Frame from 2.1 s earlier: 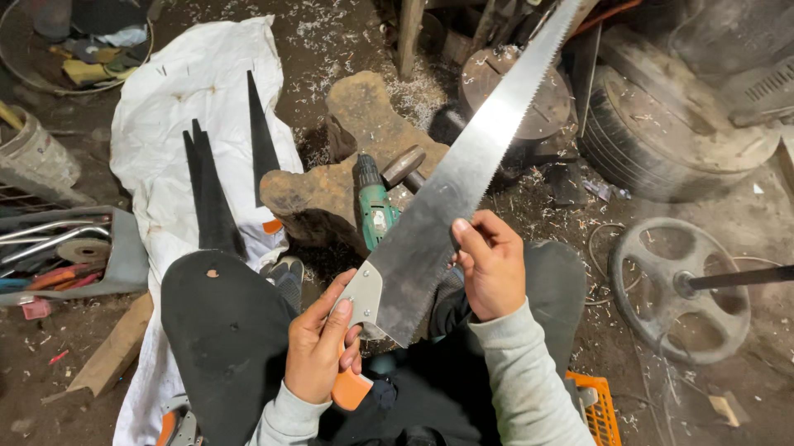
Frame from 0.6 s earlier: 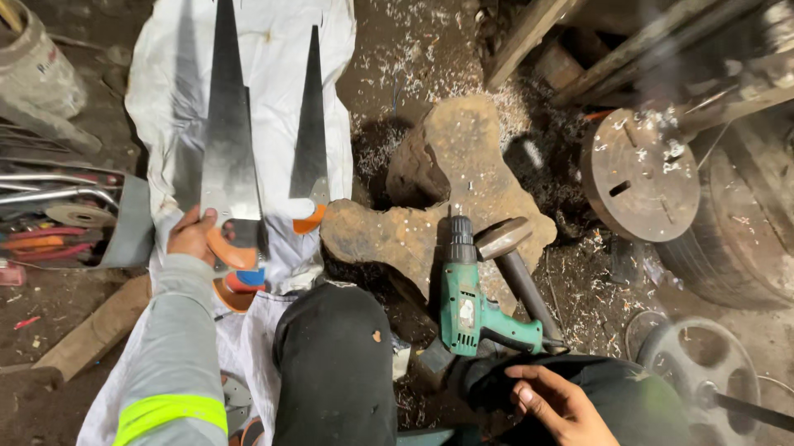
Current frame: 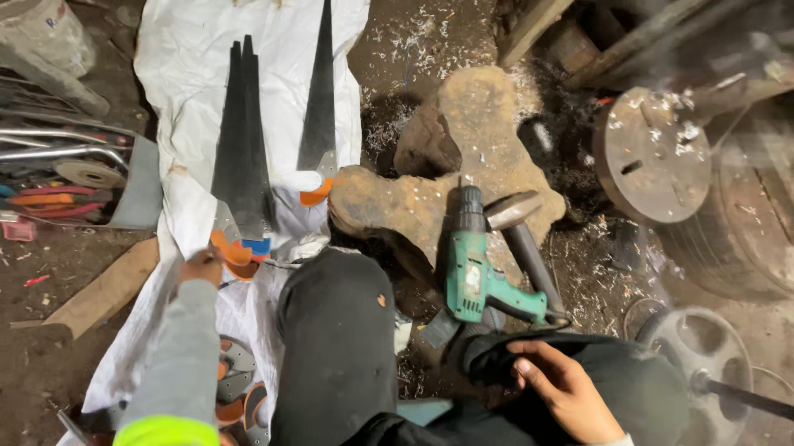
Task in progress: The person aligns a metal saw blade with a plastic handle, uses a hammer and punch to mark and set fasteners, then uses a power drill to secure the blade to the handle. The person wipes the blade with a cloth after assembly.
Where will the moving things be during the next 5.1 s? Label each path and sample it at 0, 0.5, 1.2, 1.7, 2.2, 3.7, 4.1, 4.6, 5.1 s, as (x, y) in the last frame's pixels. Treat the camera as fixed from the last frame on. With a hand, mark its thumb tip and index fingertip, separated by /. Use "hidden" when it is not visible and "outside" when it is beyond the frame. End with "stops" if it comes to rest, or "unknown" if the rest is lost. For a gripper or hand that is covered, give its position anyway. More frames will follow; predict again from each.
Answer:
bare steel saw blade: hidden hidden outside outside outside (366, 243) (356, 266) (384, 287) (447, 287)
white and purple-grey cloth: hidden (401, 347) (401, 347) (401, 347) (401, 347) (370, 339) (366, 353) outside outside
left hand: (225, 247)/(221, 242) (309, 361)/(303, 360) (351, 368)/(345, 362) (394, 412)/(378, 396) outside/(444, 416) (352, 398)/(377, 310) (363, 362)/(375, 292) (354, 322)/(394, 308) (394, 348)/(446, 344)
right hand: (520, 366)/(508, 353) outside outside outside outside (372, 336)/(378, 324) (381, 322)/(387, 296) outside outside

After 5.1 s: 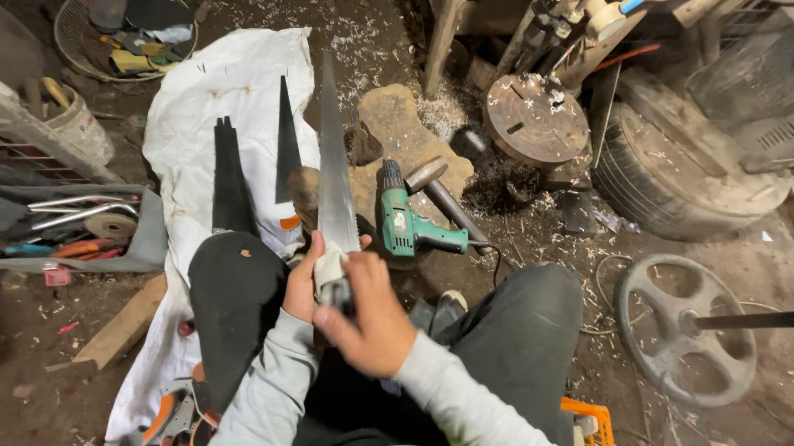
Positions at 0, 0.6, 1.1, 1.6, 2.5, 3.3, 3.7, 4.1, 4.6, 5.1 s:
bare steel saw blade: (335, 192) (297, 196) (305, 188) (342, 187) (350, 199) (412, 288) (451, 274) (474, 271) (438, 296) (391, 322)
white and purple-grey cloth: (333, 280) (338, 310) (555, 264) (338, 305) (357, 317) (512, 133) (373, 350) (403, 319) (466, 281) (644, 220)
left hand: (308, 236)/(352, 239) (286, 214)/(323, 208) (282, 222)/(330, 203) (314, 234)/(363, 227) (314, 241)/(367, 233) (354, 356)/(400, 304) (362, 344)/(397, 324) (379, 347)/(368, 330) (358, 353)/(310, 348) (293, 372)/(253, 375)
right hand: (340, 311)/(347, 279) (349, 359)/(342, 351) (568, 274)/(568, 261) (347, 318)/(339, 302) (372, 332)/(364, 318) (512, 116)/(525, 111) (371, 321)/(382, 302) (395, 286)/(419, 285) (470, 240)/(485, 248) (680, 183)/(680, 208)

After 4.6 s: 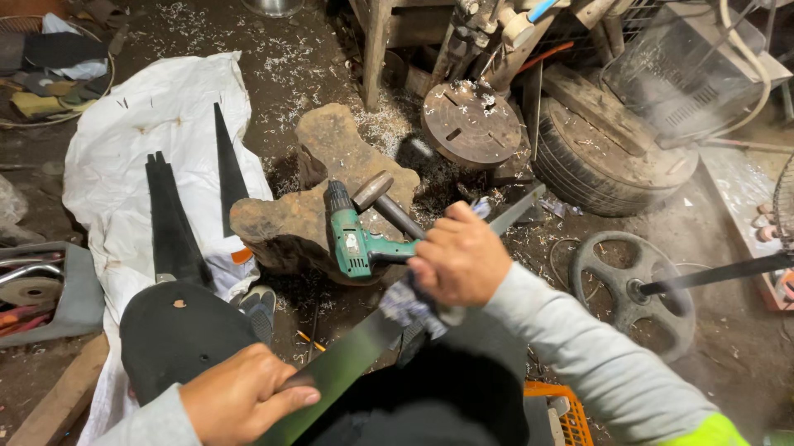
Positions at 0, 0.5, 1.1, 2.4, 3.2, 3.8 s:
bare steel saw blade: (391, 320) (349, 352) (363, 263) (390, 280) (386, 262) (326, 167)
white and purple-grey cloth: (416, 301) (582, 205) (358, 335) (431, 271) (482, 176) (377, 310)
left hand: (315, 396)/(262, 401) (247, 431)/(201, 443) (356, 367)/(363, 360) (307, 319)/(375, 313) (331, 299)/(363, 271) (318, 246)/(336, 218)
right hand: (414, 257)/(431, 263) (608, 165)/(612, 189) (389, 341)/(379, 321) (442, 247)/(438, 241) (492, 194)/(505, 180) (358, 335)/(356, 315)

